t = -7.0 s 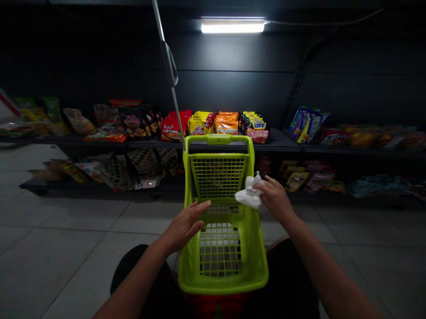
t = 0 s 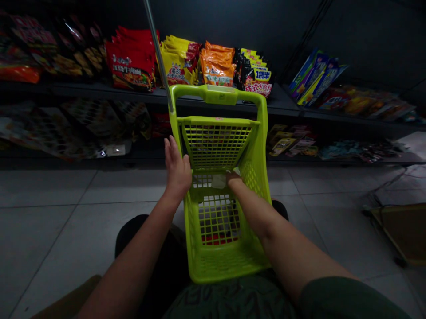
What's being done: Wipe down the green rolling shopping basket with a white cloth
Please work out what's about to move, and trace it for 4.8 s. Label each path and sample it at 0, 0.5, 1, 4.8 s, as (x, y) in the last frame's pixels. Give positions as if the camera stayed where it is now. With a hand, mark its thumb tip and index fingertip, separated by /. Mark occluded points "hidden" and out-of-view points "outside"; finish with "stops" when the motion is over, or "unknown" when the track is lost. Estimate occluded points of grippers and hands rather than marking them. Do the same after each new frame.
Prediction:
white cloth: (220, 181) (212, 241) (213, 235) hidden
left hand: (190, 156)/(179, 136) (202, 168)/(207, 166) (199, 167)/(205, 168) (198, 162)/(205, 163)
right hand: (214, 184)/(216, 180) (212, 240)/(206, 236) (216, 244)/(209, 241) unknown

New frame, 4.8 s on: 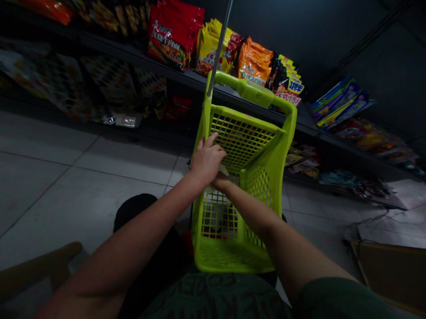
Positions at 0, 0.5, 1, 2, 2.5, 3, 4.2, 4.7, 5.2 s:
green rolling shopping basket: (238, 182) (236, 178) (236, 184) (239, 187) (239, 186) (238, 186) (238, 183) (236, 179) (229, 181)
white cloth: hidden (238, 225) (247, 209) (248, 180) (262, 166) (276, 150) (243, 195) (284, 187) (269, 211)
left hand: (222, 155)/(227, 157) (221, 153)/(226, 156) (220, 156)/(225, 160) (221, 159)/(226, 161) (221, 157)/(224, 159) (220, 156)/(224, 160) (219, 156)/(223, 160) (217, 155)/(219, 157) (209, 153)/(216, 154)

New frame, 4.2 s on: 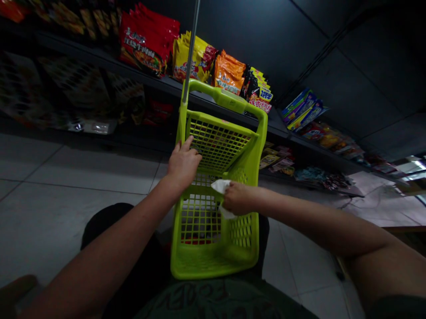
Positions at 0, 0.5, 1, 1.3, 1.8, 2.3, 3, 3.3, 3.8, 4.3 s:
green rolling shopping basket: (217, 184) (216, 180) (209, 183) (207, 184) (203, 182) (199, 181) (198, 180) (213, 172) (222, 183) (217, 179)
white cloth: (224, 195) (258, 184) (245, 207) (245, 176) (246, 186) (250, 159) (234, 212) (212, 228) (246, 226) (243, 180)
left hand: (197, 159)/(201, 163) (196, 158)/(198, 161) (188, 157)/(195, 157) (185, 157)/(195, 156) (185, 151)/(189, 153) (185, 153)/(193, 150) (191, 148)/(196, 144) (241, 183)/(238, 176) (248, 186)/(241, 174) (239, 177)/(234, 175)
right hand: (233, 209)/(231, 209) (250, 210)/(251, 211) (254, 233)/(252, 237) (245, 187)/(241, 185) (247, 201)/(239, 198) (247, 173)/(241, 166) (230, 247)/(227, 243) (199, 271)/(190, 266) (249, 239)/(256, 222) (248, 187)/(246, 172)

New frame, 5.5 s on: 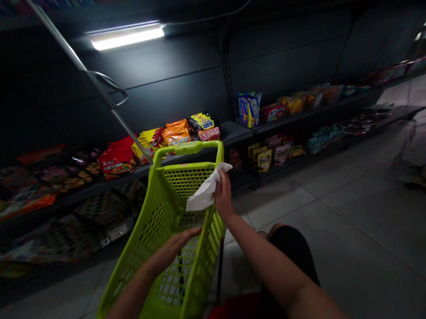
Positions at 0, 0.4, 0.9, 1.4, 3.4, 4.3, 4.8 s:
green rolling shopping basket: (176, 232) (169, 237) (166, 245) (157, 249) (178, 225) (187, 214) (185, 218)
white cloth: (208, 189) (192, 241) (197, 221) (210, 206) (222, 216) (198, 304) (194, 313)
left hand: (191, 234)/(202, 231) (200, 277)/(199, 246) (179, 255)/(191, 242) (187, 221)/(195, 211) (207, 218)/(205, 204) (212, 215)/(211, 200) (211, 216)/(209, 201)
right hand: (217, 184)/(218, 172) (207, 242)/(209, 223) (206, 232)/(207, 215) (206, 222)/(209, 208) (220, 220)/(221, 213) outside outside

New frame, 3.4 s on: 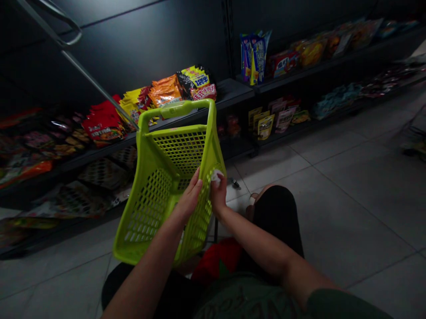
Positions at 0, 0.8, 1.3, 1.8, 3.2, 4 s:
green rolling shopping basket: (172, 184) (180, 174) (179, 179) (176, 182) (174, 183) (172, 186)
white cloth: (216, 177) (194, 243) (192, 248) hidden (209, 198) hidden
right hand: (215, 181)/(216, 175) (191, 268)/(191, 264) (194, 272)/(193, 266) unknown

